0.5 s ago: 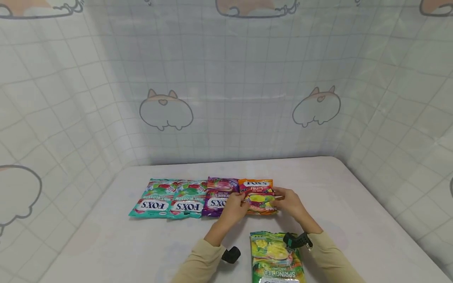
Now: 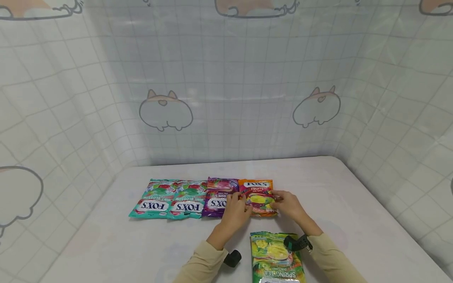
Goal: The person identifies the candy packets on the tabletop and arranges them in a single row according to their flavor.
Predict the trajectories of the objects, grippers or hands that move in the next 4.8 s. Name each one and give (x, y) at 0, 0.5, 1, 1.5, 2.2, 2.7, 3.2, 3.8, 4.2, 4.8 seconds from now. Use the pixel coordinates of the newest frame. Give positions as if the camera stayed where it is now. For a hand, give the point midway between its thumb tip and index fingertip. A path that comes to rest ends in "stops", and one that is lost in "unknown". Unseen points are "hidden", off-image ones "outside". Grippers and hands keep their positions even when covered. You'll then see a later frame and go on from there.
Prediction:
green Fox's Spring Tea candy packet: (276, 259) (276, 259) (276, 259) (277, 258) (277, 258) (274, 256) (266, 249) (249, 222) (241, 212) (240, 211)
left hand: (243, 203) (245, 204) (246, 229) (249, 249) (252, 263) (252, 258) (244, 241) (224, 215) (217, 213) (213, 207)
right hand: (265, 199) (266, 202) (277, 216) (292, 240) (294, 261) (288, 258) (280, 244) (258, 223) (251, 213) (250, 213)

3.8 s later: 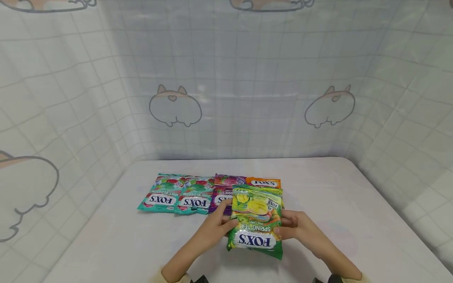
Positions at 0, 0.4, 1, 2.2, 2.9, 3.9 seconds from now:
green Fox's Spring Tea candy packet: (256, 221) (248, 211) (247, 210) (260, 213) (284, 202) (298, 198)
left hand: (231, 213) (225, 210) (221, 204) (238, 213) (263, 201) (279, 202)
right hand: (266, 223) (259, 212) (258, 212) (271, 211) (295, 203) (309, 196)

